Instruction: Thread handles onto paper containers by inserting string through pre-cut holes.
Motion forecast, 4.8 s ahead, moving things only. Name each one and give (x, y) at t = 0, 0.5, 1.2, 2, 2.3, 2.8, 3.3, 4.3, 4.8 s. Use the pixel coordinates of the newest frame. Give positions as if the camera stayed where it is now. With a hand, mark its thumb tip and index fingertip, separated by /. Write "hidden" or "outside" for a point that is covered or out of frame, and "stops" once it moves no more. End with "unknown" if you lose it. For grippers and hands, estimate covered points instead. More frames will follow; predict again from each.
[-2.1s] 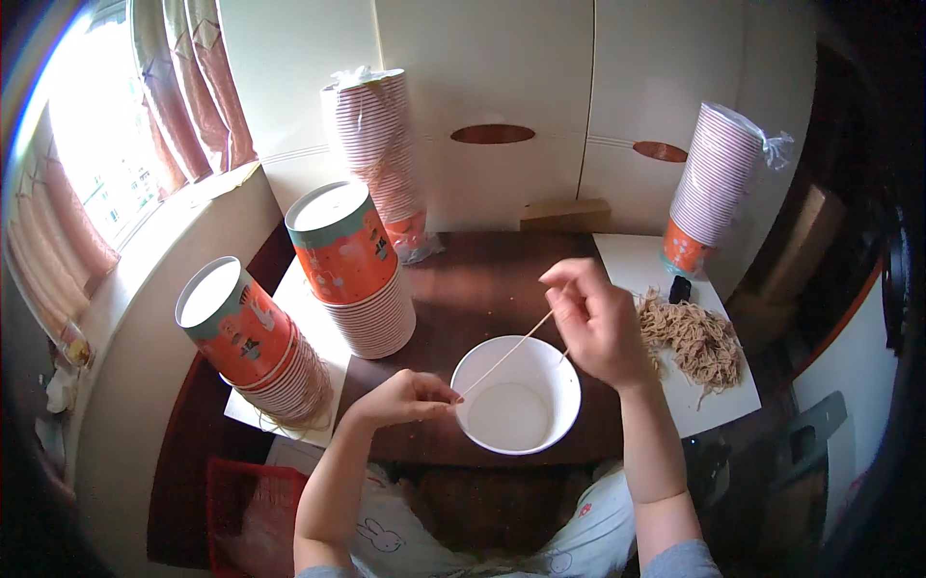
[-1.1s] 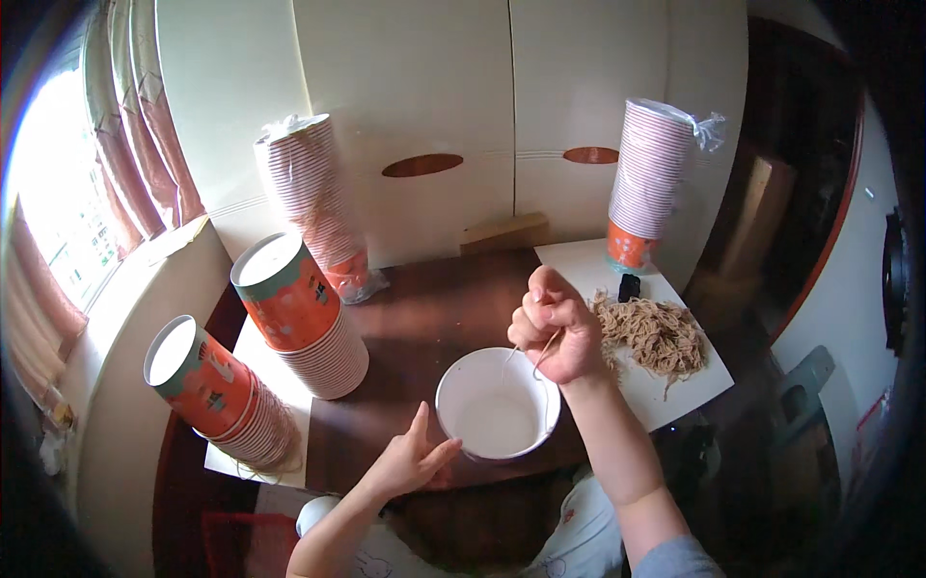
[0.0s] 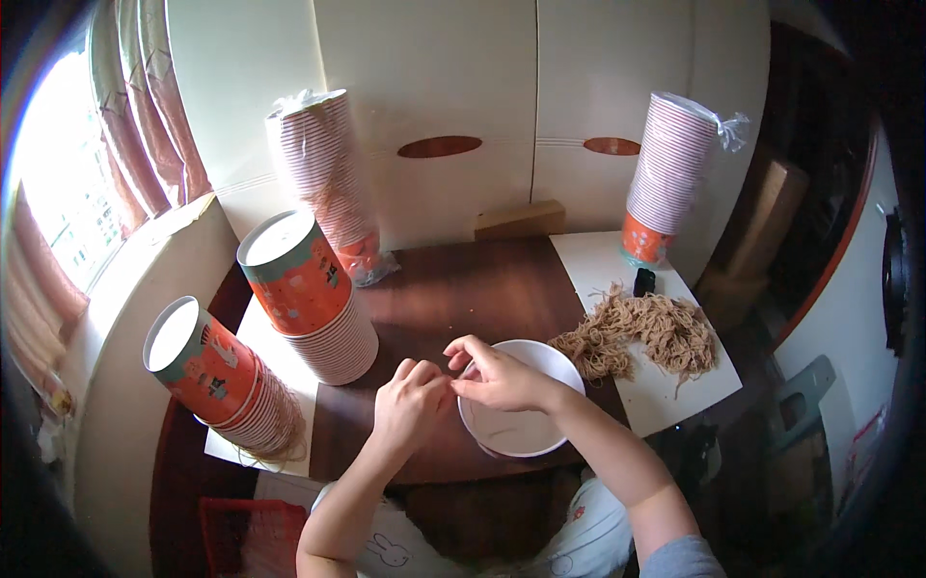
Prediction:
orange paper bucket with white interior: (521, 400) (520, 402) (517, 407) (518, 407) (517, 407) (516, 408) (517, 408) (497, 403) (500, 405)
piece of tan twine: (495, 420) hidden hidden hidden (486, 383) hidden hidden (448, 392) (460, 383)
left hand: (447, 393)/(444, 389) (461, 373)/(464, 361) (459, 371)/(467, 365) (457, 384)/(464, 374) (456, 383)/(464, 373) (455, 384)/(462, 375) (459, 384)/(464, 374) (378, 442)/(386, 454) (455, 398)/(456, 391)
right hand: (454, 386)/(448, 357) (486, 362)/(490, 358) (486, 365)/(491, 365) (477, 378)/(483, 373) (481, 380)/(479, 374) (479, 375)/(482, 373) (475, 374)/(475, 374) (465, 381)/(460, 376) (464, 378)/(461, 375)

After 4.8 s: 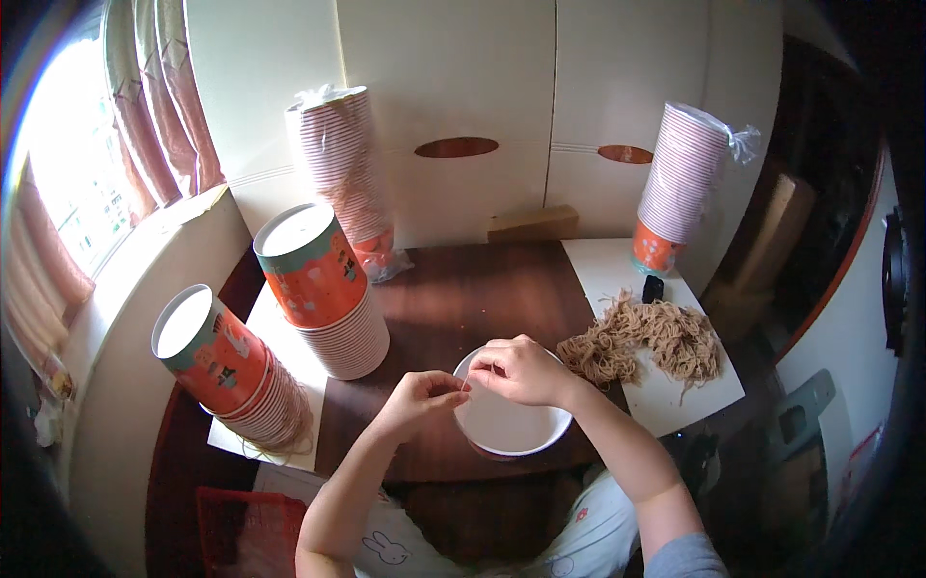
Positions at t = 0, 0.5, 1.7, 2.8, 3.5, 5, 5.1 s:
piece of tan twine: (472, 381) (464, 384) (546, 396) (548, 395) (551, 394) (448, 393) (454, 394)
left hand: (466, 396)/(467, 389) (453, 380)/(456, 386) (446, 387)/(436, 380) (441, 395)/(445, 386) (435, 388)/(439, 393) (438, 399)/(439, 391) (445, 402)/(445, 398)
right hand: (477, 376)/(473, 373) (475, 391)/(477, 385) (455, 394)/(457, 380) (455, 388)/(462, 371) (451, 398)/(453, 389) stops

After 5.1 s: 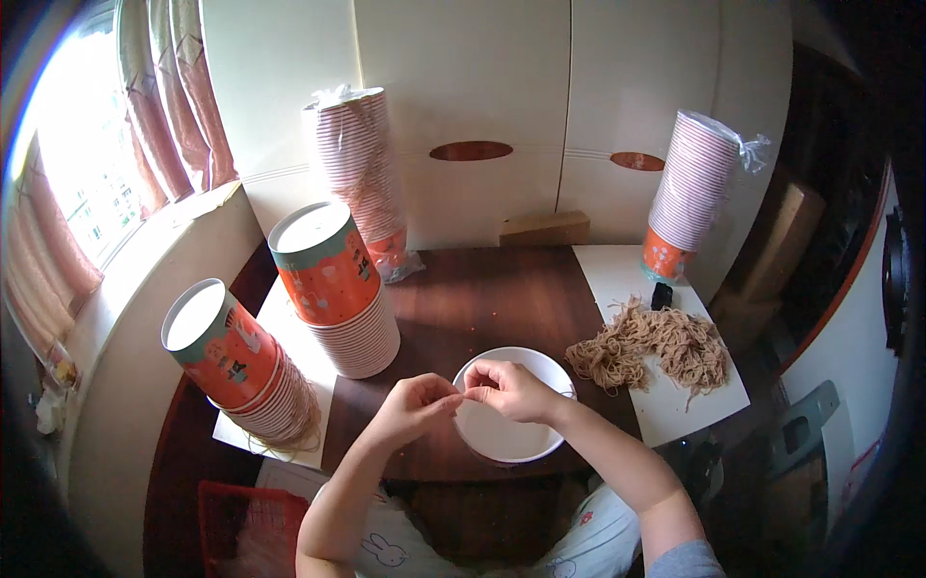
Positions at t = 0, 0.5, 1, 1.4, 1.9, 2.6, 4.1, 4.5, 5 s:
orange paper bucket with white interior: (514, 406) (513, 406) (512, 411) (512, 414) (510, 413) (272, 251) (223, 341) stops
orange paper bucket with white interior: (324, 264) (324, 264) (324, 264) (324, 264) (324, 264) (324, 264) (324, 264) (334, 264) (331, 243)
piece of tan twine: (466, 394) (464, 395) (461, 386) (472, 377) (483, 362) hidden hidden hidden hidden
left hand: (457, 401)/(456, 398) (452, 387)/(448, 386) (461, 400)/(457, 387) (451, 406)/(445, 397) (451, 416)/(448, 403) (218, 314)/(211, 324) (261, 313)/(240, 278) (316, 238)/(312, 233) (303, 202)/(289, 200)
right hand: (465, 392)/(470, 392) (470, 397)/(475, 397) (465, 387)/(469, 379) (473, 361)/(480, 358) (485, 349)/(492, 340) (242, 428)/(223, 387) (508, 522)/(489, 499) (676, 493)/(647, 495) (623, 472)/(621, 465)

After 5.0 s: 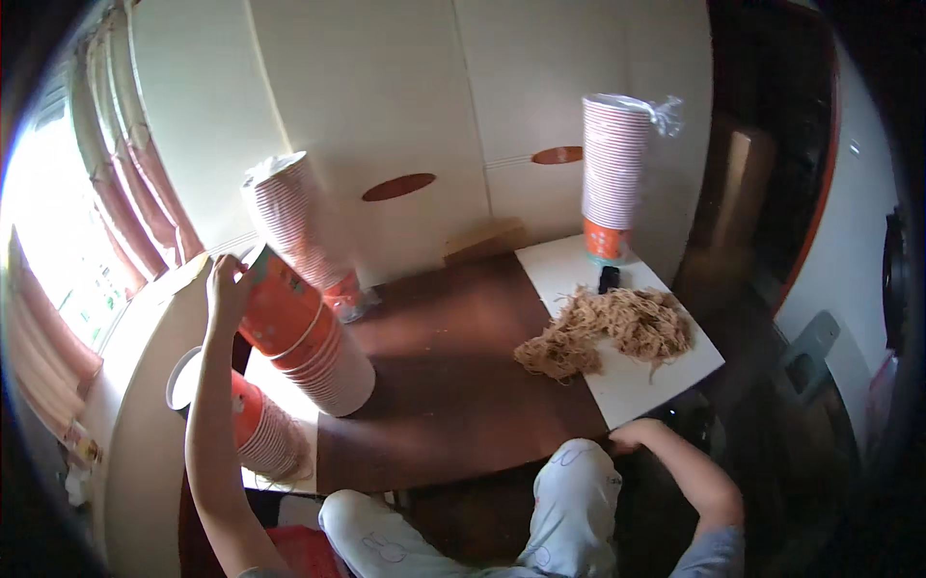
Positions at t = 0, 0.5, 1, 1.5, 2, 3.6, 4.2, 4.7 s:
orange paper bucket with white interior: (278, 301) (306, 289) (440, 370) (457, 360) (434, 390) (446, 403) stops
piece of tan twine: hidden hidden hidden hidden hidden (428, 367) (447, 373) (490, 399)
left hand: (250, 271)/(239, 272) (220, 285)/(229, 287) (375, 365)/(398, 359) (376, 376)/(402, 373) (380, 407)/(375, 399) (441, 414)/(434, 388) (410, 405)/(410, 400) (401, 419)/(394, 415)
right hand: (604, 453)/(603, 446) (608, 455)/(605, 451) (528, 368)/(521, 326) (518, 371)/(509, 316) (522, 325)/(509, 326) (426, 346)/(428, 347) (468, 300)/(469, 303) (406, 412)/(406, 409)

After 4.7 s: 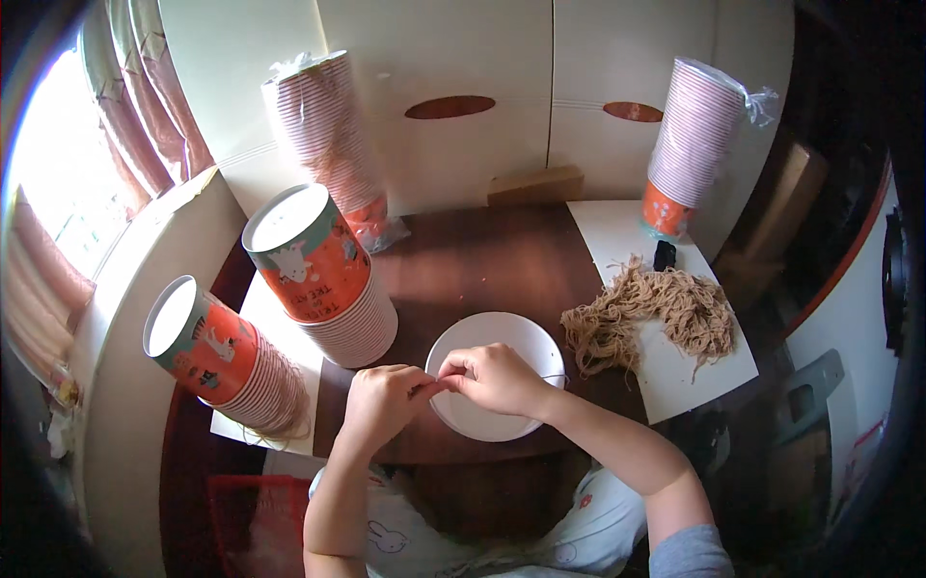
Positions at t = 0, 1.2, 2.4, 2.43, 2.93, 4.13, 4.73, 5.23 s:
piece of tan twine: (547, 377) (547, 381) (538, 411) (540, 412) (526, 431) (484, 410) (499, 416) (498, 414)
left hand: (435, 388)/(426, 381) (424, 402)/(425, 391) (447, 391)/(448, 385) (447, 391)/(447, 387) (435, 379)/(433, 377) (444, 392)/(433, 378) (437, 383)/(438, 373) (439, 380)/(435, 369)
right hand: (442, 381)/(443, 375) (443, 390)/(440, 387) (464, 378)/(453, 378) (467, 375)/(454, 376) (459, 387)/(460, 379) (444, 371)/(453, 359) stops

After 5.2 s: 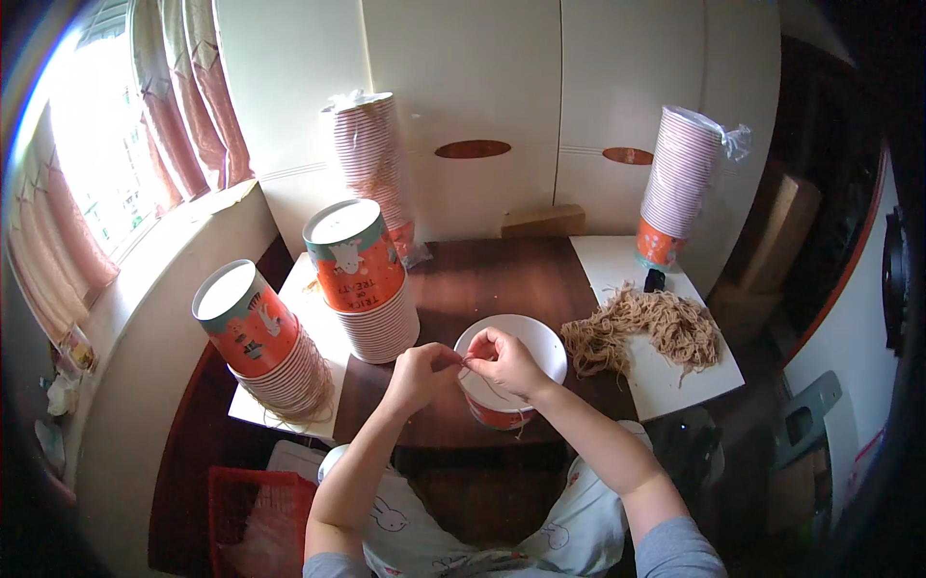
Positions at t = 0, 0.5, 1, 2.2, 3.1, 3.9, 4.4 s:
piece of tan twine: (505, 397) (511, 404) (517, 409) (515, 407) (504, 398) (502, 398) (505, 345)
left hand: (456, 367)/(453, 359) (458, 361)/(462, 367) (454, 359)/(459, 364) (459, 365)/(459, 366) (453, 356)/(450, 355) (462, 368)/(453, 360) (451, 392)/(451, 382)
right hand: (464, 360)/(471, 351) (468, 364)/(470, 357) (467, 359)/(468, 355) (471, 353)/(471, 356) (467, 360)/(467, 359) (465, 355)/(472, 340) (503, 320)/(512, 305)

